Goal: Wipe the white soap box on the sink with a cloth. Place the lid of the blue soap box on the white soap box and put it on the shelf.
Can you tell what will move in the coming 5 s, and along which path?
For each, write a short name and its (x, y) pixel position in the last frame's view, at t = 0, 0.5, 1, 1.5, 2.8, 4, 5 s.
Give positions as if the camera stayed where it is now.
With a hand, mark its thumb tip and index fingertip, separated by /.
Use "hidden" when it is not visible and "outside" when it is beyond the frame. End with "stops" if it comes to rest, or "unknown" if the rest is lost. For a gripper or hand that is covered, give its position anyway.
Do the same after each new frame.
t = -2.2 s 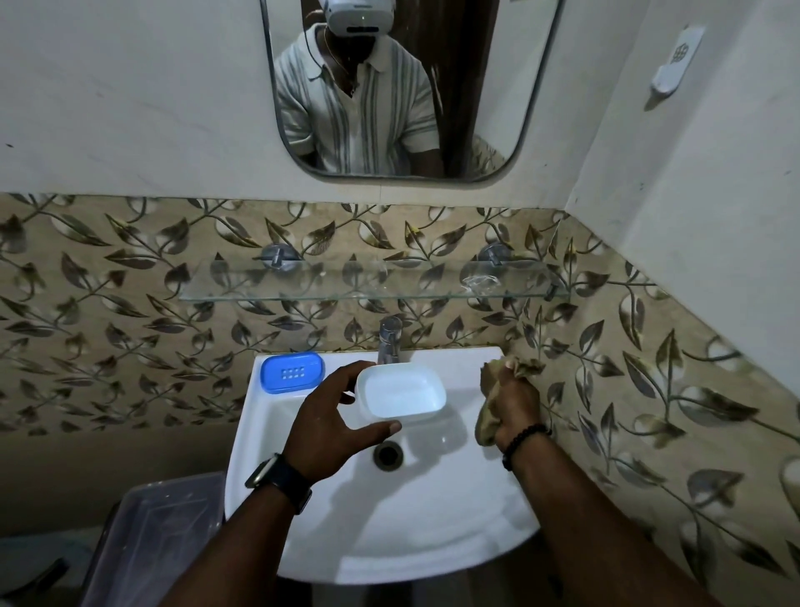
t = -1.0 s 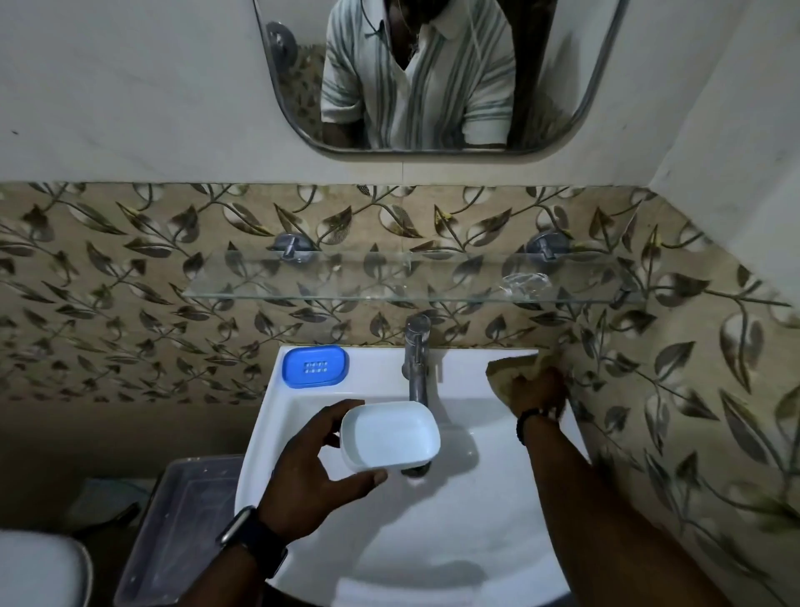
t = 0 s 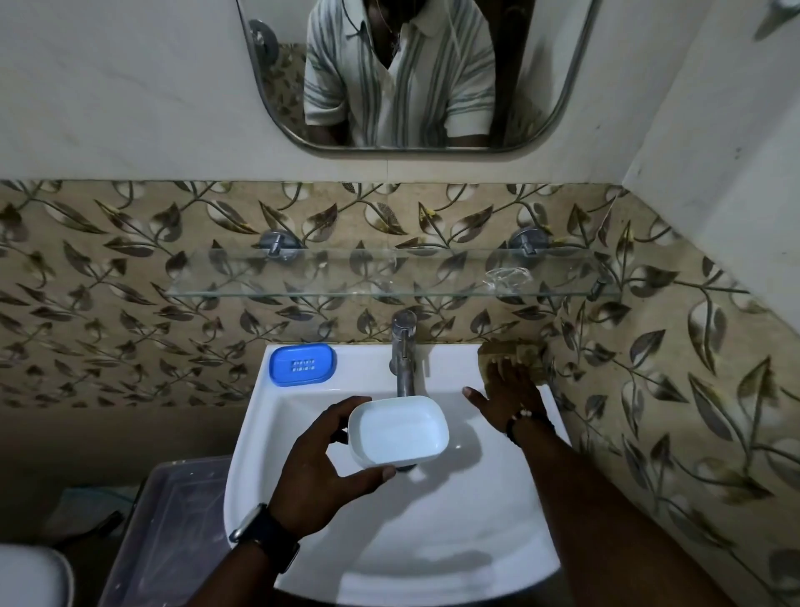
white soap box: (399, 431) (364, 433) (266, 457) (204, 484) (207, 435) (267, 394) (322, 388)
blue soap box lid: (302, 364) (302, 364) (302, 364) (302, 364) (307, 366) (317, 393) (361, 396)
left hand: (390, 470)/(368, 403) (357, 470)/(335, 407) (258, 499)/(229, 430) (193, 527)/(155, 463) (214, 476)/(169, 418) (252, 433)/(259, 387) (294, 422)/(300, 386)
right hand: (466, 387)/(494, 359) (423, 357)/(433, 320) (298, 375)/(294, 341) (307, 393)/(294, 365) (337, 365)/(311, 342) (312, 388)/(318, 333) (342, 381)/(395, 315)

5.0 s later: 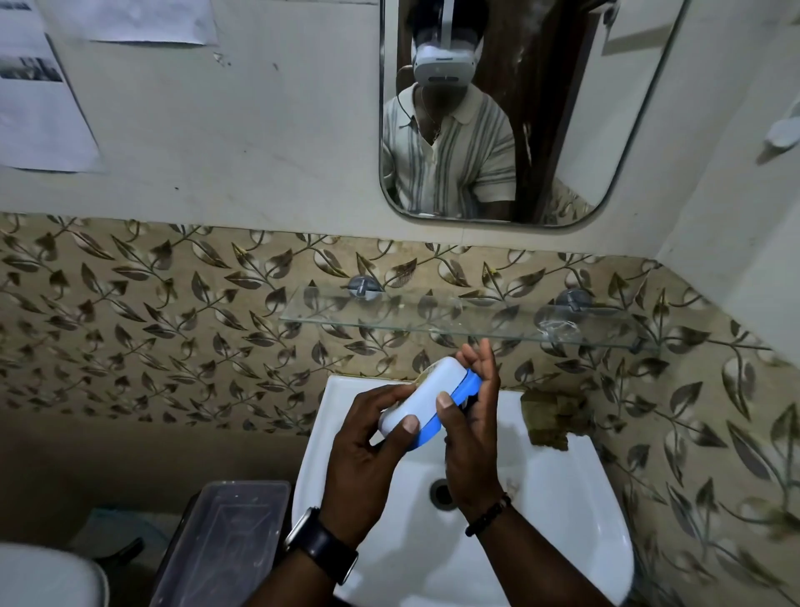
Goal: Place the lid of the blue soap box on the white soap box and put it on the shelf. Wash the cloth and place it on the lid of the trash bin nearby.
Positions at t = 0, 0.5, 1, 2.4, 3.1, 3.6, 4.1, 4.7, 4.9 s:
white soap box: (425, 394) (423, 400) (417, 400) (447, 315) (465, 293) (466, 300) (457, 296) stops
blue soap box lid: (448, 408) (444, 416) (435, 412) (446, 339) (463, 316) (462, 322) (447, 318) stops
left hand: (410, 414)/(407, 392) (414, 420)/(407, 393) (405, 420)/(397, 390) (435, 336)/(430, 289) (453, 313)/(456, 275) (451, 319)/(456, 273) (517, 314)/(518, 271) (600, 438)/(603, 396) (585, 443)/(586, 400)
right hand: (441, 390)/(480, 344) (441, 396)/(476, 342) (427, 400)/(458, 341) (467, 335)/(477, 299) (479, 311)/(483, 287) (474, 320)/(478, 286) (517, 320)/(539, 281) (598, 423)/(633, 378) (585, 431)/(612, 388)

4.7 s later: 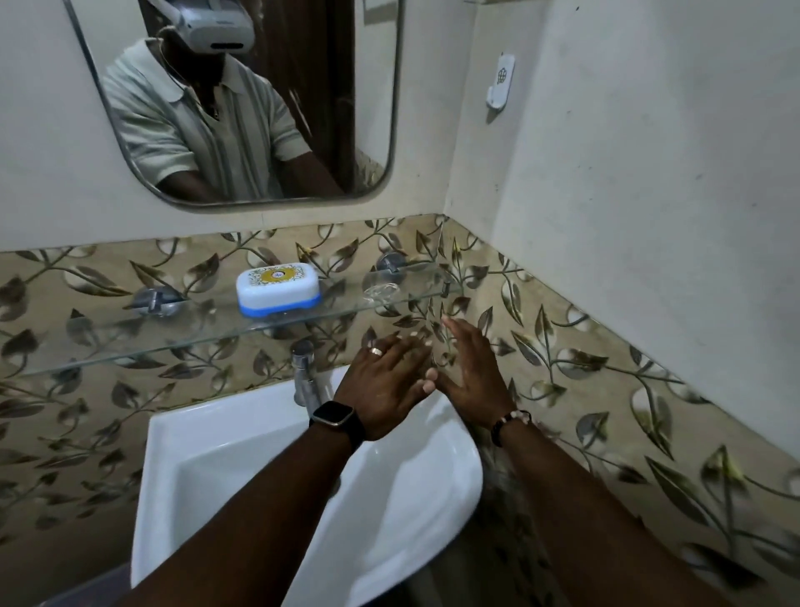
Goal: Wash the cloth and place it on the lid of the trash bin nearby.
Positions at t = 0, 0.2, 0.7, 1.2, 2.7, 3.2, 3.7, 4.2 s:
olive-brown cloth: (436, 354) (436, 354) (436, 354) (397, 338) (76, 418) outside outside outside
left hand: (429, 379)/(427, 341) (422, 387)/(417, 349) (408, 390)/(401, 355) (381, 392)/(391, 386) (127, 392)/(127, 379) outside outside outside
right hand: (427, 366)/(445, 319) (421, 376)/(434, 331) (403, 378)/(414, 341) (413, 403)/(404, 382) (231, 329)/(230, 319) outside outside outside

